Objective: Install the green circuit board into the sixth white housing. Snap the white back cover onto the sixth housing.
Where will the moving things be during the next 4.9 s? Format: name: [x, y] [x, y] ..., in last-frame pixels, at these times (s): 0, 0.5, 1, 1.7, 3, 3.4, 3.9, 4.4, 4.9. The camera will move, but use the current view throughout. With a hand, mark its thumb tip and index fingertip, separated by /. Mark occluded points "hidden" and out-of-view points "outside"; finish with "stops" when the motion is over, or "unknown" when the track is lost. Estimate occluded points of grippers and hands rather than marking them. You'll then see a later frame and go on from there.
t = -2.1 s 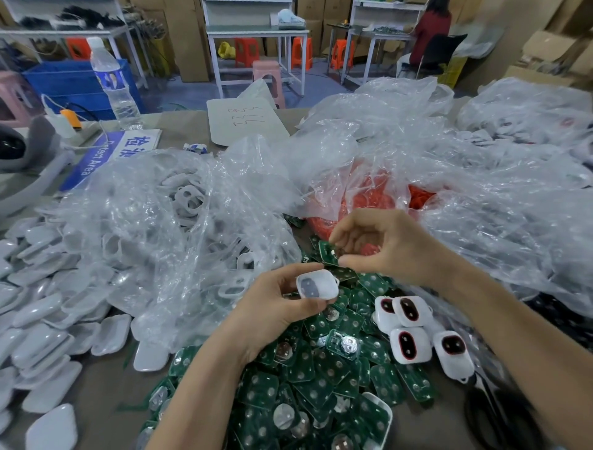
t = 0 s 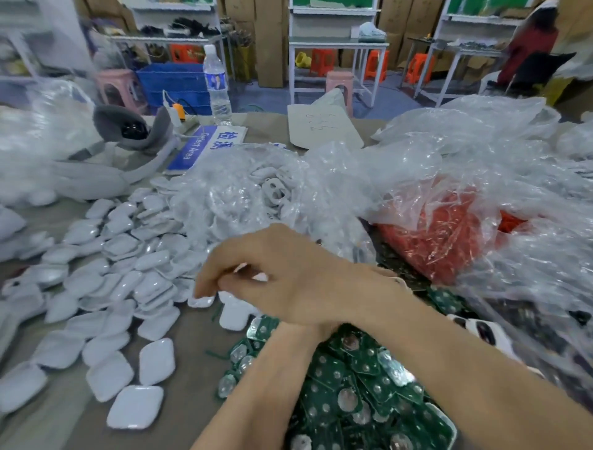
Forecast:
white housing with red-rimmed black sensor: hidden [384, 284] [382, 287] [378, 291] [391, 278] [395, 278] [393, 278] [392, 275] [440, 287]
white back cover: hidden hidden [313, 257] [388, 269] [392, 271] [396, 272] [394, 272] [394, 272] [441, 283]

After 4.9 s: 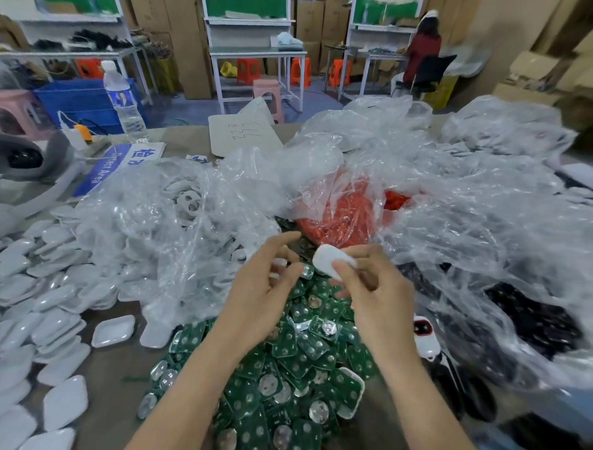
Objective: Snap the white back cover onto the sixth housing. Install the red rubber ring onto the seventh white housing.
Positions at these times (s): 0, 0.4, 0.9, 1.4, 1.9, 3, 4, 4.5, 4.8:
white housing with red-rimmed black sensor: [334, 264] [368, 277] [374, 271] stops
white housing with oval and round holes: hidden hidden hidden hidden [281, 232] [290, 252] [292, 265] [295, 252] [296, 263]
left hand: [300, 258]/[307, 243] [100, 289]/[126, 279] [213, 227]/[219, 218] [198, 218]/[203, 214] [310, 248]/[293, 192] [286, 248]/[303, 239] [288, 256]/[304, 240] [308, 265]/[300, 249] [293, 263]/[292, 236]
right hand: [333, 264]/[336, 262] [371, 276]/[366, 272] [293, 260]/[283, 257] [321, 250]/[313, 249] [289, 232]/[280, 234] [394, 202]/[381, 205] [349, 229]/[350, 202] [308, 258]/[311, 240] [306, 263]/[300, 239]

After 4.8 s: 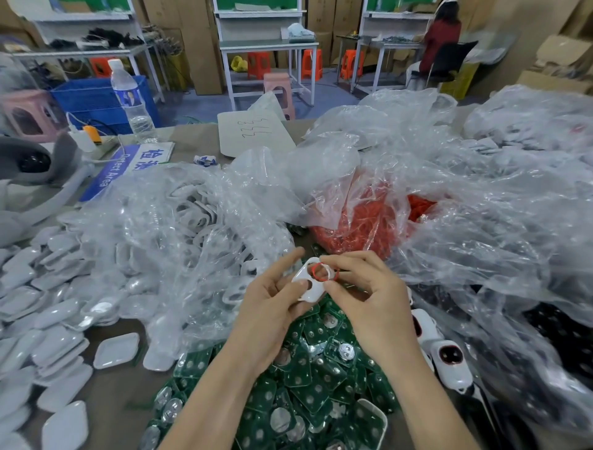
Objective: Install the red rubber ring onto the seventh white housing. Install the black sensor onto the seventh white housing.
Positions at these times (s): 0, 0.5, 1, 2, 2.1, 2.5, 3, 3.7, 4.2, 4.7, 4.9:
white housing with oval and round holes: [310, 280] [314, 279] [315, 280] [310, 281] [314, 281] [325, 291] [320, 298] [321, 298] [331, 299] [332, 299] [333, 292]
red rubber ring: [321, 272] [324, 272] [322, 271] [313, 274] [316, 273] [325, 281] [322, 288] [323, 292] [335, 292] [336, 291] [336, 283]
left hand: [307, 280]/[306, 250] [315, 285]/[315, 268] [318, 285]/[329, 257] [308, 275]/[317, 264] [309, 278]/[319, 266] [315, 283]/[332, 276] [320, 280]/[331, 287] [334, 300]/[335, 273] [339, 305]/[344, 272] [339, 303]/[346, 269] [338, 297]/[342, 260]
right hand: [322, 282]/[315, 258] [321, 280]/[317, 258] [319, 283]/[316, 258] [318, 285]/[313, 259] [324, 283]/[321, 255] [335, 287]/[327, 266] [327, 294]/[320, 274] [472, 290]/[465, 293] [534, 342]/[534, 330] [574, 325]/[561, 313] [530, 286]/[538, 266]

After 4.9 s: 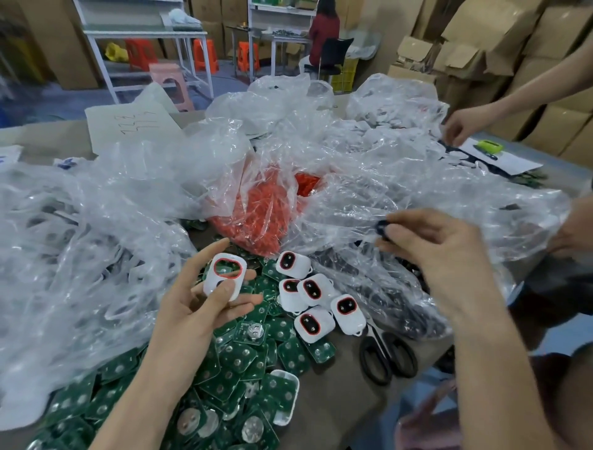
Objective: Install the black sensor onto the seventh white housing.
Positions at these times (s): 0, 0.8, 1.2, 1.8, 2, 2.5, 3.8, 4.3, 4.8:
white housing with oval and round holes: [225, 276] [203, 268] [201, 264] [221, 270] [221, 271] [230, 276] [228, 283] stops
red rubber ring: [227, 267] [202, 263] [200, 258] [222, 261] [224, 263] [234, 267] [228, 275] stops
black oval sensor: [384, 229] [226, 266] [243, 259] [222, 261] [224, 263] [234, 267] [230, 277] stops
left hand: [231, 281]/[229, 243] [223, 274]/[235, 274] [216, 271]/[233, 271] [235, 277]/[222, 241] [234, 280]/[226, 243] [239, 285]/[235, 243] [220, 277]/[225, 270] [230, 281]/[234, 277] [219, 275]/[233, 271]
right hand: [386, 232]/[387, 215] [236, 276]/[230, 266] [247, 263]/[248, 260] [237, 265]/[232, 267] [221, 260]/[237, 268] [224, 276]/[228, 269] [226, 283]/[230, 269] [230, 278]/[227, 267] [241, 273]/[231, 262]

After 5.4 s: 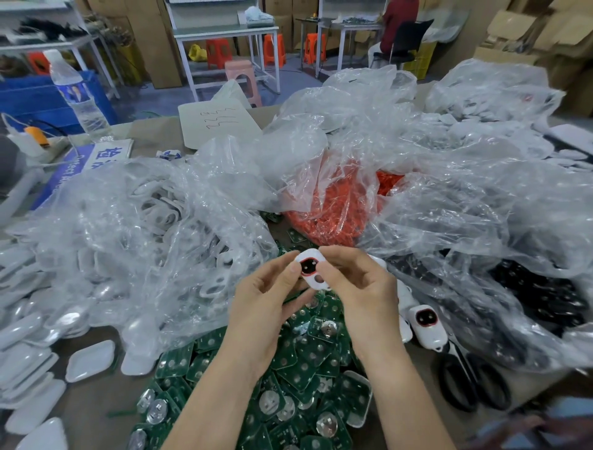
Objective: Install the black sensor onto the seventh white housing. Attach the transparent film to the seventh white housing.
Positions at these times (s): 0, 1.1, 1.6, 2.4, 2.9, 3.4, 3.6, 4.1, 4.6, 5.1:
white housing with oval and round holes: [313, 269] [301, 277] [306, 282] [299, 282] [315, 261] [311, 279] [287, 270] [289, 271] [284, 259] [280, 264]
red rubber ring: [309, 266] hidden hidden hidden [313, 255] [312, 271] [284, 265] [282, 262] [276, 249] [272, 254]
black oval sensor: [309, 266] [301, 267] [305, 273] [298, 273] [313, 255] [312, 271] [284, 265] [282, 262] [276, 249] [272, 254]
left hand: [296, 264]/[306, 253] [296, 266]/[308, 268] [300, 268]/[311, 273] [293, 272]/[300, 275] [320, 278]/[322, 246] [303, 271]/[317, 266] [279, 268]/[290, 261] [290, 270]/[296, 249] [299, 271]/[288, 240] [283, 269]/[289, 242]
right hand: [315, 262]/[318, 251] [304, 275]/[305, 262] [309, 269]/[303, 263] [302, 267]/[301, 268] [317, 260]/[307, 254] [321, 268]/[309, 268] [349, 232]/[350, 229] [419, 141]/[415, 140] [397, 148]/[399, 143] [396, 147]/[404, 136]

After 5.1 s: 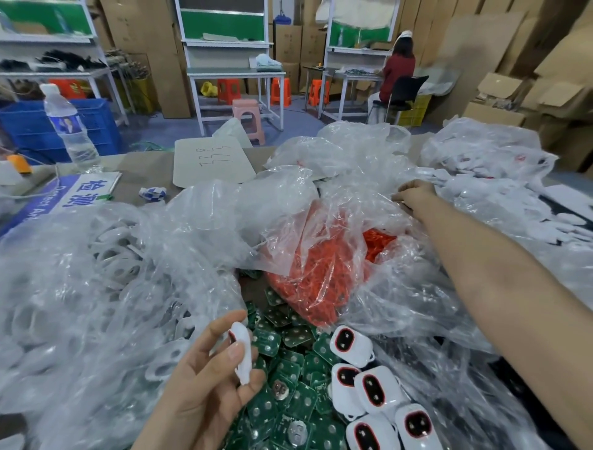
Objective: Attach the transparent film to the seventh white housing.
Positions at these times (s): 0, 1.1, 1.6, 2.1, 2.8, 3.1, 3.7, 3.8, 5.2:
white housing with oval and round holes: [241, 353] [228, 366] [197, 362] [197, 363] [202, 352] [208, 360] [239, 346] [243, 346] [274, 368]
red rubber ring: [233, 339] hidden hidden hidden hidden hidden hidden hidden [264, 369]
black oval sensor: [233, 339] [232, 350] hidden hidden [197, 340] [205, 347] [230, 338] [235, 339] [264, 369]
small round translucent white piece: hidden hidden [239, 336] [240, 335] [238, 371] [233, 362] [247, 353] [251, 351] hidden
left hand: [245, 359]/[256, 324] [244, 357]/[254, 345] [232, 343]/[243, 329] [233, 341]/[243, 330] [181, 320]/[215, 322] [200, 322]/[221, 337] [234, 336]/[256, 344] [239, 338]/[261, 343] [290, 393]/[278, 353]
right hand: [390, 201]/[398, 191] [318, 246]/[313, 231] [242, 347]/[241, 336] [252, 336]/[240, 331] [228, 381]/[229, 372] [229, 370]/[229, 359] [243, 356]/[243, 357] [247, 352]/[250, 354] [278, 374]/[272, 361]

